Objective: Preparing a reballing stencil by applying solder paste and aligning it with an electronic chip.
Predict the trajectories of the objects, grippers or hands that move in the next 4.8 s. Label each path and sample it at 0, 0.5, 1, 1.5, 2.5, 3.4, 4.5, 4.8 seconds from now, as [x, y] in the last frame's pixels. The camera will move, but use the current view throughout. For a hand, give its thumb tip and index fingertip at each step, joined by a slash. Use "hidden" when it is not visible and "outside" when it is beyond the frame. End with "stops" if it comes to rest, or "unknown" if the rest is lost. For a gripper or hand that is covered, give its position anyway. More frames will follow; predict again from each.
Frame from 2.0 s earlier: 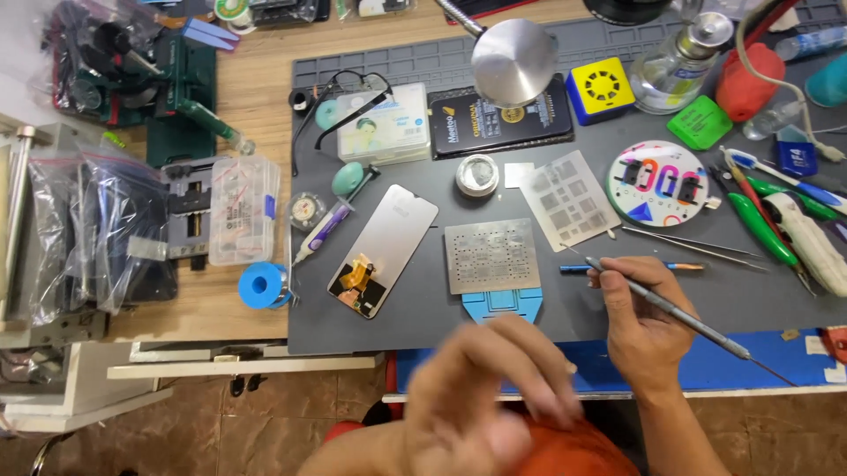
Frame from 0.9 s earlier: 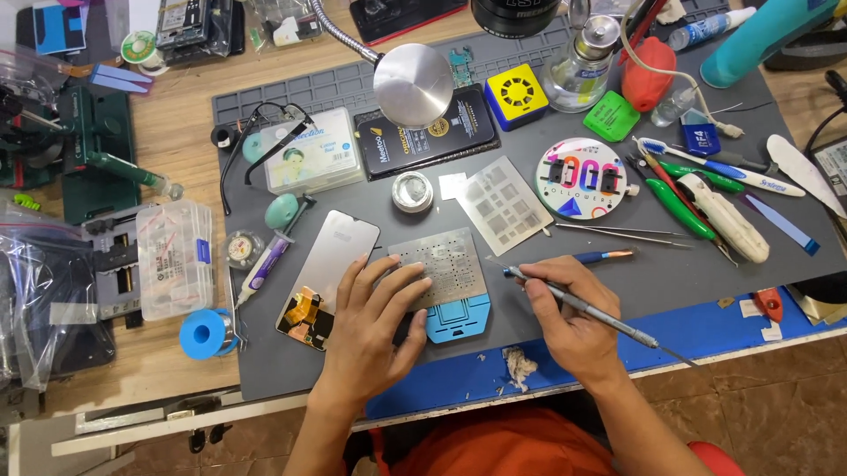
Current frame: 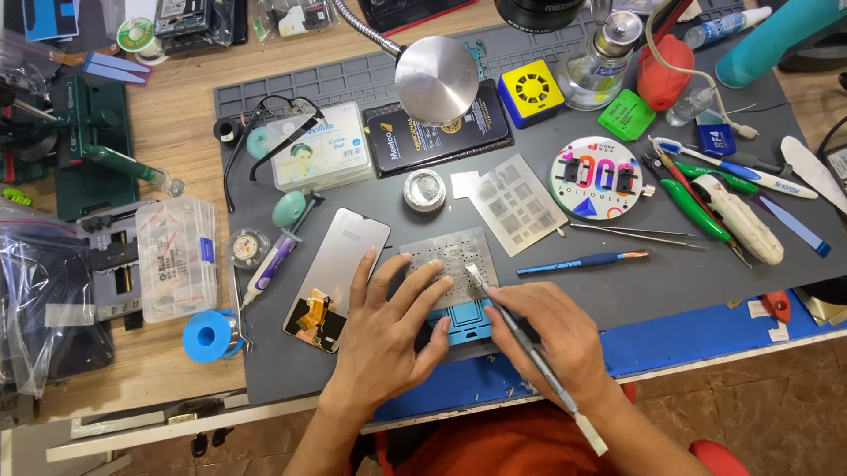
double-ended metal spatula: [533, 354] [505, 361] [497, 356] [494, 360] [499, 352] [505, 346] [496, 358] [497, 361]
right hand: [488, 312]/[491, 294] [467, 310]/[470, 297] [462, 306]/[465, 294] [462, 312]/[464, 299] [464, 304]/[464, 292] [467, 302]/[466, 289] [461, 312]/[460, 297] [462, 315]/[462, 301]

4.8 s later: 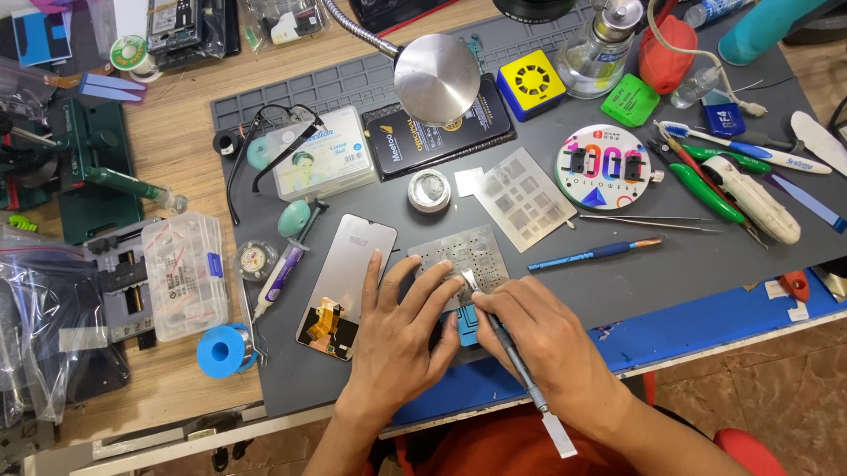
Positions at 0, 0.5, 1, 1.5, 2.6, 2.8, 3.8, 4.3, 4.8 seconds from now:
double-ended metal spatula: [516, 361] [522, 348] [521, 350] [530, 350] [541, 317] [548, 324] [533, 352] [523, 365] [529, 353]
right hand: [477, 316]/[476, 302] [481, 303]/[480, 290] [478, 305]/[478, 295] [484, 301]/[483, 293] [487, 299]/[474, 281] [490, 304]/[481, 291] [491, 310]/[490, 292] stops

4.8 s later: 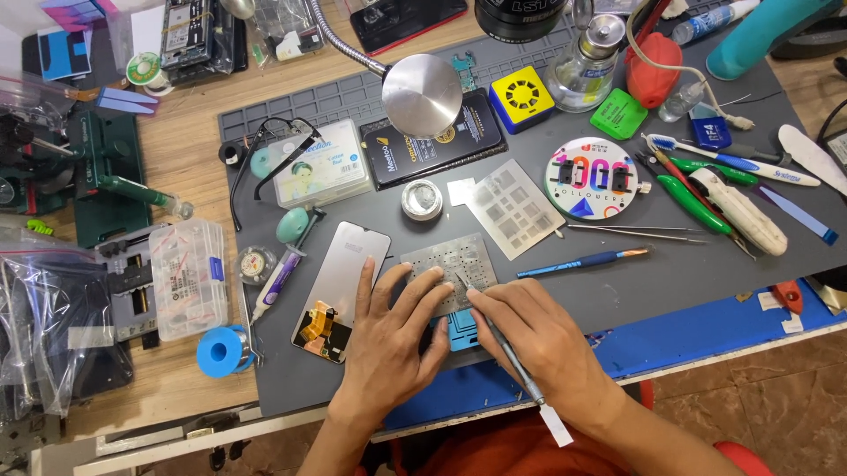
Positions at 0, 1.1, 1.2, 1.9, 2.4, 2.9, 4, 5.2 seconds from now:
double-ended metal spatula: [512, 357] [516, 360] [510, 354] [509, 359] [528, 366] [512, 351] [516, 349] [518, 359]

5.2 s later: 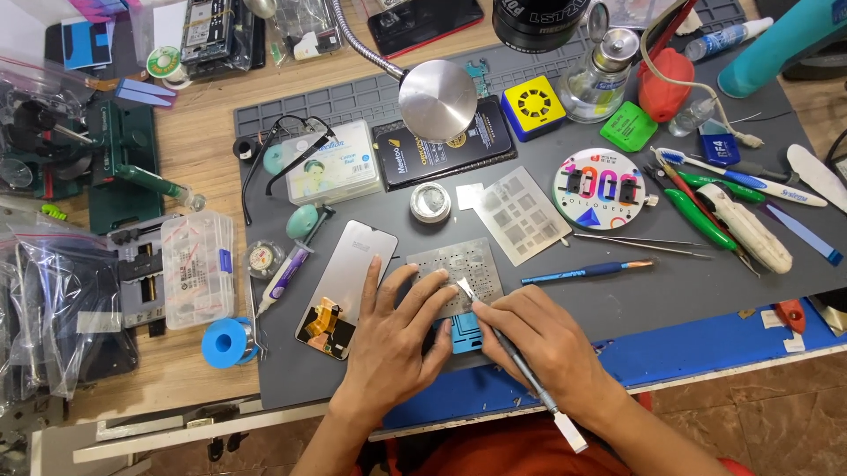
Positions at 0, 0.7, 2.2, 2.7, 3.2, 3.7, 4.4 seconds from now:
double-ended metal spatula: [520, 364] [532, 372] [515, 368] [515, 368] [517, 368] [517, 368] [505, 375]

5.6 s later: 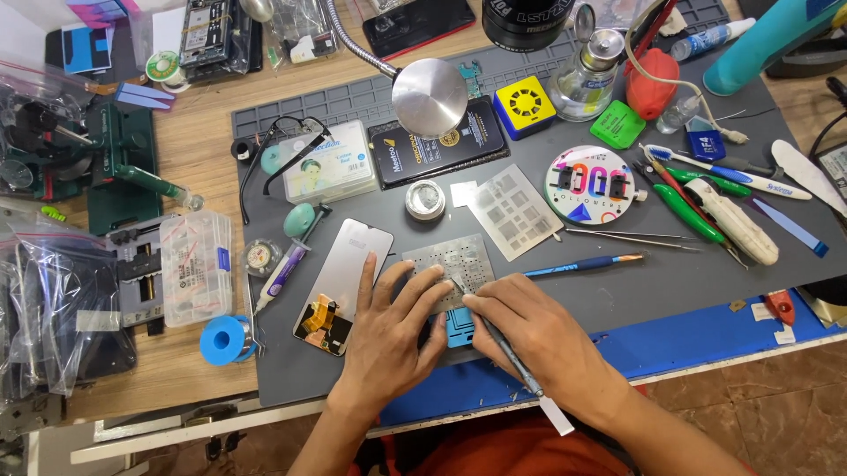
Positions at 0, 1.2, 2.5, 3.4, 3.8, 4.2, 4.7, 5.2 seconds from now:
double-ended metal spatula: [508, 353] [510, 359] [519, 355] [520, 360] [516, 366] [512, 375] [514, 371] [517, 363]

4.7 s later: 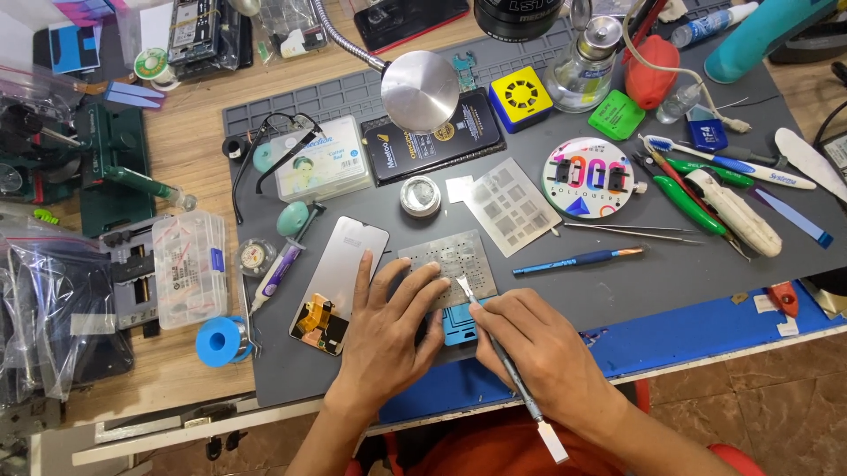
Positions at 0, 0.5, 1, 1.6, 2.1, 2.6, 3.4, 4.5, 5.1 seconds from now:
double-ended metal spatula: [511, 369] [514, 361] [515, 357] [511, 350] [537, 357] [503, 351] [500, 352] [514, 327] [521, 336]
right hand: [476, 327]/[473, 308] [473, 327]/[469, 304] [473, 323]/[469, 300] [471, 320]/[466, 295] [485, 317]/[478, 295] [467, 317]/[466, 297] [465, 319]/[463, 297] [467, 305]/[464, 301] [473, 302]/[470, 289]

